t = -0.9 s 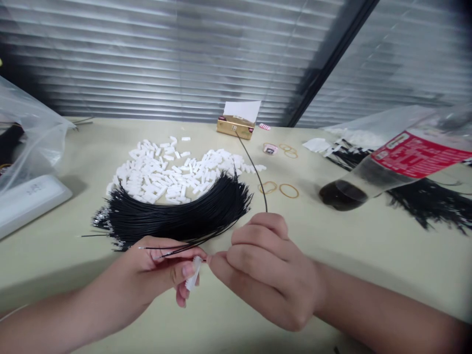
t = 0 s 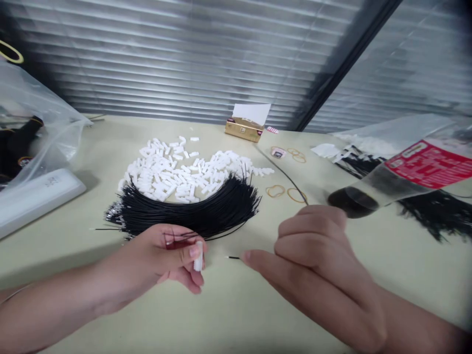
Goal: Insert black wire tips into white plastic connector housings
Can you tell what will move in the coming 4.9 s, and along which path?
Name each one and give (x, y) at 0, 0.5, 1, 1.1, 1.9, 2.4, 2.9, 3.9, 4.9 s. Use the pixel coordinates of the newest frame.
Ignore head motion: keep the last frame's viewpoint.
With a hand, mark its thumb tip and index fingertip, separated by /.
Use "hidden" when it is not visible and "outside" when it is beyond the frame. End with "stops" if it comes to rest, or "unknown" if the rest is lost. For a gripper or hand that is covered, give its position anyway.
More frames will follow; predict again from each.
white plastic connector housing: (198, 256) (202, 271) (202, 272) (202, 271) (202, 271) (200, 272) (201, 261) stops
thin black wire: (276, 200) (275, 203) (276, 206) (274, 206) (216, 256) (216, 253) (216, 250) (270, 217) (271, 219)
thin black wire: (221, 234) (225, 236) (224, 236) (223, 236) (207, 243) (174, 245) (270, 213) (258, 209) (261, 216)
thin black wire: (210, 233) (218, 236) (216, 236) (216, 236) (202, 242) (198, 239) stops
left hand: (212, 250)/(203, 269) (220, 263)/(201, 288) (221, 264)/(200, 289) (221, 263)/(202, 287) (218, 266)/(202, 289) (218, 268)/(205, 273) (215, 272)/(205, 271) (212, 265)/(207, 271) (212, 256)/(204, 271)

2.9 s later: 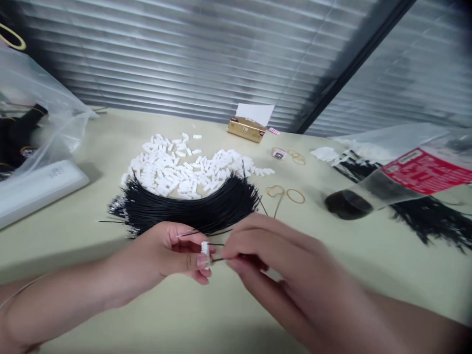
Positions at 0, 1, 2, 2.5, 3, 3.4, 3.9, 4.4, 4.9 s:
thin black wire: (220, 245) (273, 215) (274, 217) (275, 218) (276, 218) (275, 218) (246, 244) (273, 208) (272, 208)
thin black wire: (277, 211) (261, 208) (264, 215) (265, 213) (264, 212) (265, 207) (236, 233) (273, 214) (264, 208)
thin black wire: hidden hidden hidden hidden hidden hidden (205, 205) (257, 212) (260, 207)
thin black wire: (199, 231) (199, 230) (200, 232) (200, 231) (202, 232) (204, 233) (222, 228) hidden hidden
left hand: (219, 266)/(209, 265) (216, 259)/(211, 264) (216, 250)/(208, 265) stops
right hand: (241, 249)/(231, 265) (227, 242)/(226, 252) (224, 238)/(224, 252) (228, 239)/(227, 253) (227, 242)/(224, 253) (220, 236)/(222, 249) (215, 204)/(215, 215) (224, 239)/(226, 252) (222, 241)/(224, 254)

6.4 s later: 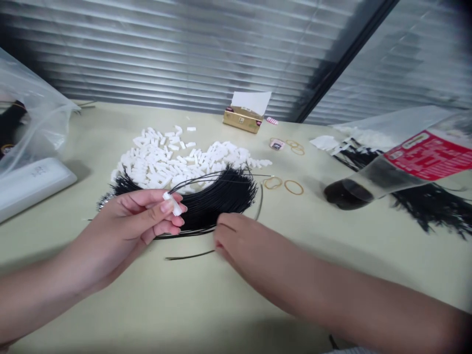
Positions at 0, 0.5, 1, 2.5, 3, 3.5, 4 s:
white plastic connector housing: (173, 204) (178, 214) (189, 229) (192, 244) (192, 260) (187, 265) (186, 271)
thin black wire: (214, 176) hidden hidden hidden (220, 251) (254, 236) (247, 277)
thin black wire: (215, 179) hidden hidden hidden (217, 245) (253, 229) (241, 260)
thin black wire: (210, 175) hidden hidden hidden (215, 242) (252, 227) (227, 233)
thin black wire: (218, 250) (232, 232) (209, 208) (245, 210) (217, 247) (253, 232) (225, 238)
left hand: (185, 207)/(181, 204) (189, 216)/(187, 219) (201, 231)/(199, 237) (202, 246)/(199, 256) (206, 272)/(197, 277) (204, 275)/(199, 285) (201, 283)/(199, 286)
right hand: (222, 249)/(214, 255) (204, 246)/(203, 256) (222, 223)/(208, 220) (204, 235)/(211, 253) (212, 247)/(210, 239) unknown

